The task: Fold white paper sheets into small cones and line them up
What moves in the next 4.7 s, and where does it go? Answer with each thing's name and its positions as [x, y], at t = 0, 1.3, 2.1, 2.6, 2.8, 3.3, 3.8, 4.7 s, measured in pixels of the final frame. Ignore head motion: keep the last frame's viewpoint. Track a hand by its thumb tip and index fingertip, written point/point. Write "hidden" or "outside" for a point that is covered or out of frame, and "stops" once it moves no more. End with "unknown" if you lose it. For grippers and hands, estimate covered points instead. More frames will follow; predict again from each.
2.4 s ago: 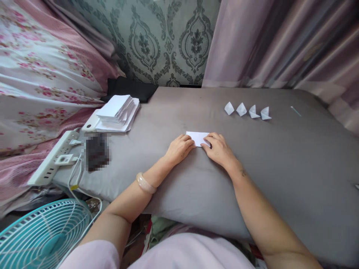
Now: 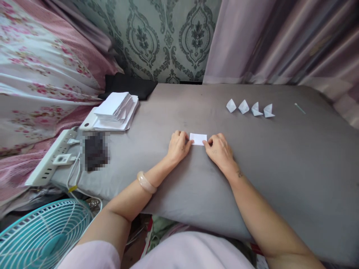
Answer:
left hand: [191, 140]/[189, 139] [192, 142]/[189, 139] [192, 141]/[195, 141] [193, 151]/[196, 152] [199, 156]/[197, 156] [195, 151]/[195, 152] [197, 152]/[196, 152] [192, 148]/[191, 149]
right hand: [205, 141]/[208, 144] [201, 150]/[203, 146] [210, 145]/[202, 145] [209, 149]/[202, 149] [210, 152]/[203, 150] [207, 147]/[206, 149] [207, 146]/[207, 147] [204, 147]/[203, 149]

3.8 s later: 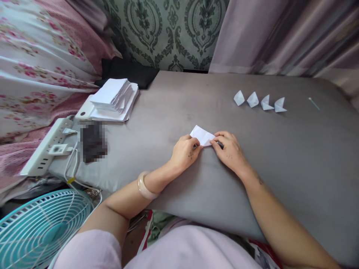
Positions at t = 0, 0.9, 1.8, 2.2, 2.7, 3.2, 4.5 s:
left hand: [201, 147]/[200, 147] [196, 142]/[194, 144] [196, 141]/[194, 143] [196, 141]/[193, 144] [195, 140]/[191, 138] [196, 140]/[203, 139] [195, 146]/[197, 141]
right hand: [212, 141]/[211, 142] [208, 142]/[207, 144] [208, 140]/[210, 144] [208, 139]/[210, 144] [208, 140]/[210, 143] [211, 142]/[215, 141] [205, 142]/[197, 137]

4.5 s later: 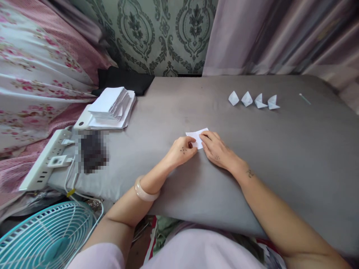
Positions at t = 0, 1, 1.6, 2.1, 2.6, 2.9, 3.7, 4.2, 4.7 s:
left hand: [195, 148]/[196, 143] [199, 143]/[198, 144] [198, 142]/[196, 143] [199, 142]/[197, 142] [199, 140]/[197, 142] [199, 140]/[198, 142] [198, 140]/[194, 140] [196, 139]/[194, 140] [196, 138]/[194, 140]
right hand: [204, 143]/[196, 139] [214, 149]/[202, 148] [214, 150]/[202, 151] [216, 150]/[201, 145] [216, 152]/[199, 149] [216, 154]/[200, 153] [215, 153]/[200, 148] [211, 151]/[201, 149] [211, 151]/[202, 151]

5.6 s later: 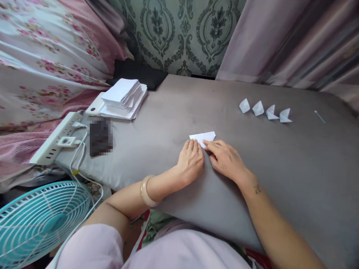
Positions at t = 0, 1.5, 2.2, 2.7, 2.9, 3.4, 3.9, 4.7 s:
left hand: [201, 158]/[200, 145] [200, 140]/[198, 134] [199, 140]/[202, 134] [200, 140]/[202, 134] [199, 140]/[201, 134] [200, 141]/[202, 134] [200, 140]/[199, 138] [193, 141]/[196, 144]
right hand: [213, 153]/[202, 146] [205, 143]/[206, 135] [205, 142]/[206, 134] [205, 142]/[206, 132] [205, 142]/[205, 134] [205, 143]/[206, 135] [206, 140]/[206, 137] [213, 145]/[207, 144]

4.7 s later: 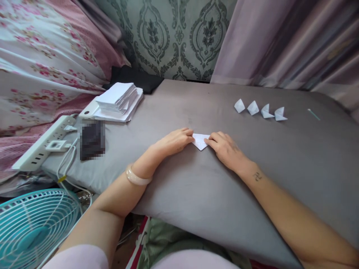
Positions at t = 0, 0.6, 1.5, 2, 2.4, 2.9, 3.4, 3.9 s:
white paper sheet: [201, 140] [202, 139] [201, 141] [202, 135] [203, 136] [203, 132] [202, 137] [201, 137]
left hand: [188, 141]/[192, 145] [194, 136]/[194, 138] [193, 138]/[193, 137] [199, 132]/[197, 133] [199, 135]/[199, 135] [198, 132]/[196, 133] [195, 139]/[193, 141] [193, 139]/[191, 141]
right hand: [209, 145]/[203, 144] [199, 148]/[196, 138] [210, 140]/[207, 130] [210, 135]/[210, 129] [210, 136]/[208, 134] [212, 135]/[209, 136] [210, 142]/[207, 144] [210, 142]/[210, 145]

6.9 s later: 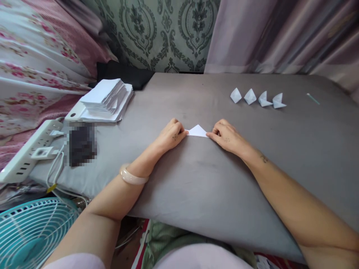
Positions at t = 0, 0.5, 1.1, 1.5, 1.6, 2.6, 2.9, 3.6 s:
white paper sheet: [197, 132] [198, 130] [196, 131] [198, 131] [199, 131] [208, 124] [208, 127] [201, 130]
left hand: [186, 132]/[184, 133] [193, 138]/[195, 138] [187, 145]/[191, 140] [191, 138]/[191, 139] [193, 136]/[191, 137] [207, 135]/[202, 135] [210, 141]/[203, 139] [199, 125]/[198, 127]
right hand: [208, 134]/[214, 137] [208, 137]/[198, 134] [197, 144]/[197, 136] [204, 142]/[205, 140] [207, 142]/[207, 141] [208, 125]/[207, 130] [207, 126]/[207, 133] [203, 130]/[208, 128]

